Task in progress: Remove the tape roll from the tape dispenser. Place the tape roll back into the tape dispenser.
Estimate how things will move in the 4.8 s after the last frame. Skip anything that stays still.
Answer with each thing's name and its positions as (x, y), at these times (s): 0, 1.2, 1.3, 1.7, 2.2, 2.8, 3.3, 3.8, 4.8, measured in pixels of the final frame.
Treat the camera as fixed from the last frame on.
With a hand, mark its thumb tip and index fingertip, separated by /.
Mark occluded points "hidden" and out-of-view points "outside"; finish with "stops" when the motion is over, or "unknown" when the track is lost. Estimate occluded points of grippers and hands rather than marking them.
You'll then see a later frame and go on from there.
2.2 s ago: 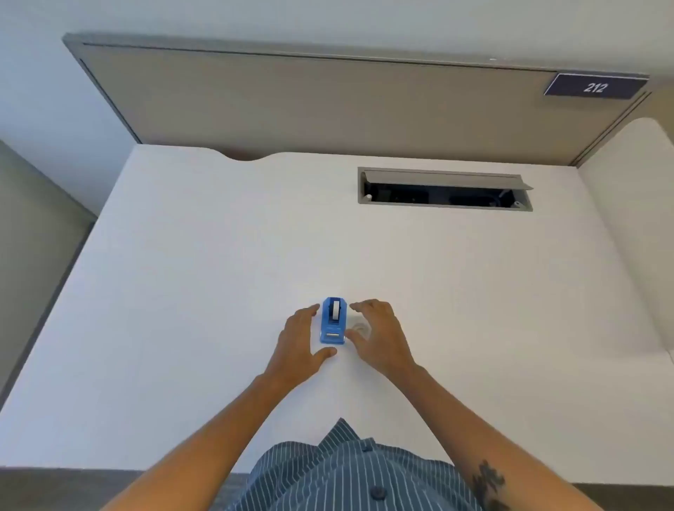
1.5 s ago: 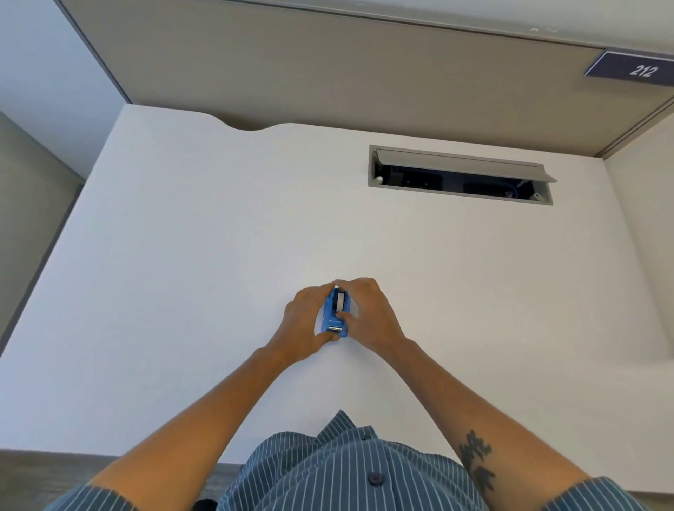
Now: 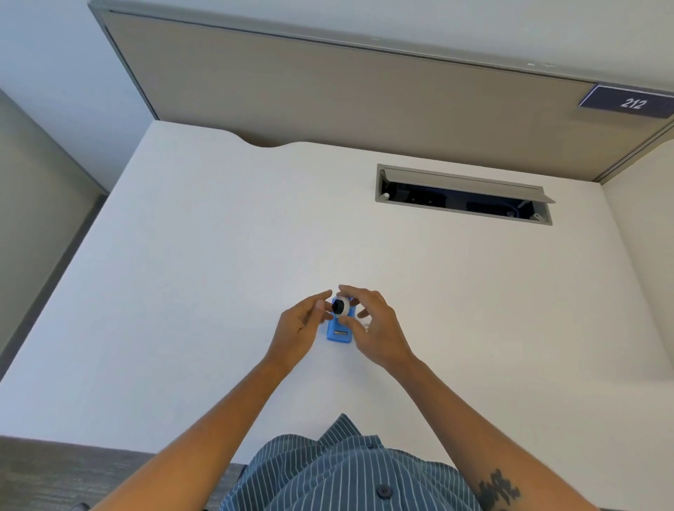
white tape roll: (342, 307) (360, 330) (362, 331) (363, 335) (363, 332) (385, 312) (396, 302) stops
black dispenser spool: (338, 307) (358, 330) (359, 331) (361, 335) (368, 331) (404, 319) (434, 319) (426, 314) (423, 323)
clear tape roll: (364, 321) (364, 321) (364, 321) (364, 321) (364, 321) (364, 321) (364, 321) (364, 321) (383, 333)
left hand: (320, 303)/(330, 293) (347, 325)/(353, 322) (348, 326)/(354, 324) (351, 327)/(360, 325) (355, 325)/(363, 326) (373, 305)/(375, 308) (385, 299)/(388, 298) (390, 309)/(384, 295) (391, 348)/(384, 322)
right hand: (346, 317)/(343, 288) (364, 334)/(363, 321) (365, 336)/(364, 323) (367, 338)/(368, 318) (365, 338)/(366, 315) (403, 325)/(406, 307) (431, 324)/(434, 310) (423, 320)/(426, 306) (420, 330)/(424, 312)

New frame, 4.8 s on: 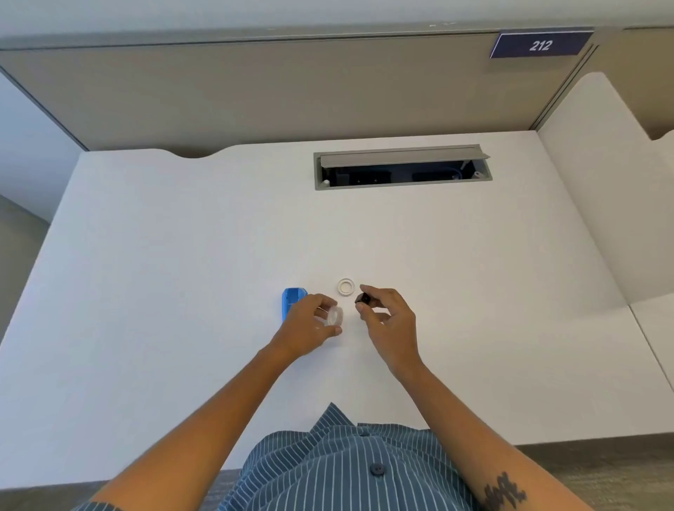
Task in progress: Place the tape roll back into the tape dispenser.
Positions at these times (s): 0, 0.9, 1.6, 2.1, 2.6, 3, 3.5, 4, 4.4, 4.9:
black dispenser spool: (363, 299) (331, 323) (319, 333) (307, 334) (307, 330) (302, 326) (296, 316) (288, 302) stops
clear tape roll: (334, 317) (321, 322) (316, 332) (313, 332) (313, 327) (309, 319) (303, 313) (296, 302) stops
left hand: (341, 329)/(333, 306) (325, 339)/(318, 312) (318, 350)/(310, 323) (317, 347)/(313, 322) (315, 344)/(307, 318) (311, 337)/(303, 309) (301, 328)/(280, 286) (297, 336)/(272, 290) (297, 330)/(274, 290) (297, 329)/(277, 291)
right hand: (362, 307)/(363, 289) (332, 333)/(331, 315) (323, 344)/(321, 329) (318, 342)/(316, 327) (321, 337)/(317, 324) (307, 327)/(312, 303) (293, 328)/(295, 302) (291, 318)/(290, 292) (291, 308)/(289, 279) (292, 309)/(291, 281)

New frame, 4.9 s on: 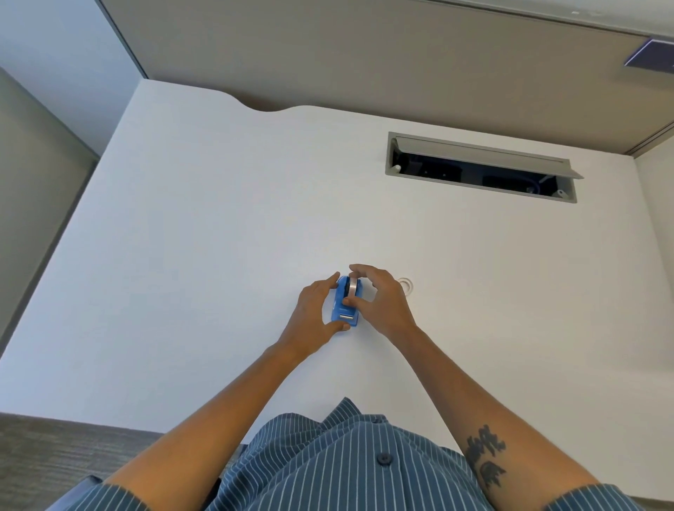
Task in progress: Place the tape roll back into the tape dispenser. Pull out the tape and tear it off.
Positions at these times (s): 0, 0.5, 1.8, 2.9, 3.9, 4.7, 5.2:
left hand: (351, 321)/(335, 276) (353, 317)/(336, 274) (351, 320)/(338, 276) (355, 309)/(349, 276) (350, 300)/(351, 277) stops
right hand: (348, 299)/(352, 269) (348, 301)/(350, 275) (359, 289)/(355, 285) (357, 293)/(356, 288) (355, 295)/(354, 285) (362, 283)/(356, 286) (359, 288)/(357, 296)

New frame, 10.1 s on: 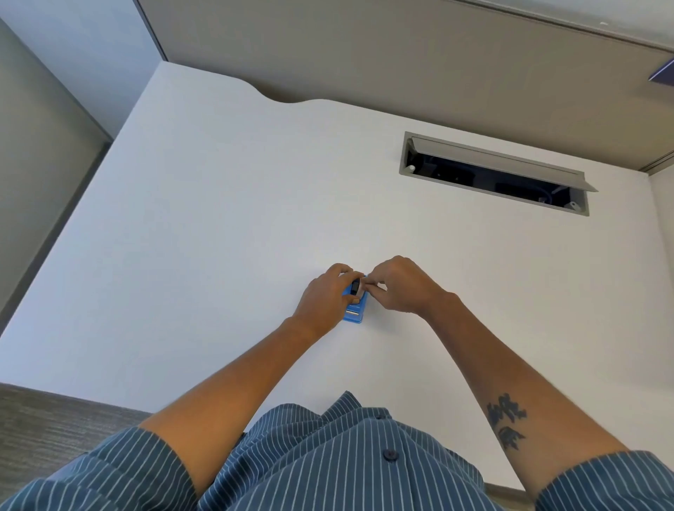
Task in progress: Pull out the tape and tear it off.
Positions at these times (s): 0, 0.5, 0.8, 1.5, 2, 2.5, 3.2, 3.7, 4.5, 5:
left hand: (355, 294)/(360, 277) (355, 293)/(360, 277) (354, 293)/(359, 279) (353, 293)/(360, 280) (354, 293)/(360, 280) (352, 292)/(358, 279) (351, 293)/(359, 278) (350, 293)/(357, 280) (357, 302)/(359, 270) (349, 323)/(355, 272)

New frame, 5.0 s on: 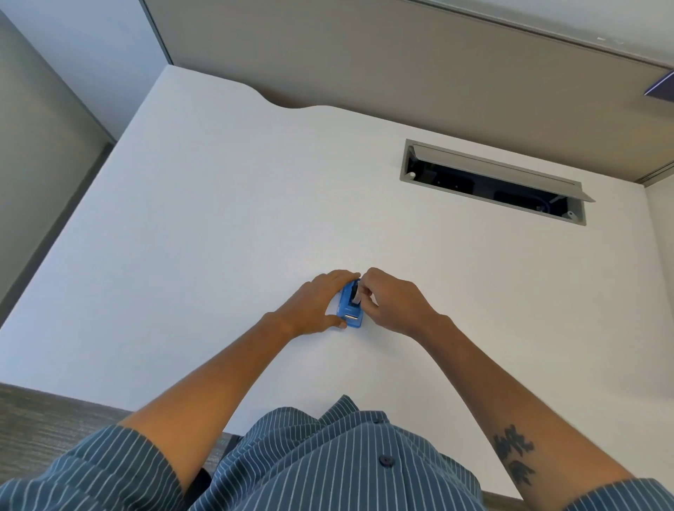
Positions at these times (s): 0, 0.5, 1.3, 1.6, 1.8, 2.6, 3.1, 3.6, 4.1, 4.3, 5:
right hand: (365, 293)/(367, 296) (360, 310)/(366, 312) (357, 316)/(362, 316) (356, 329)/(361, 332) (354, 333)/(358, 334) (352, 346)/(355, 349) (349, 356)/(354, 361) (368, 363)/(363, 355) (364, 366)/(361, 339) (362, 374)/(359, 340) (353, 322)/(362, 342)

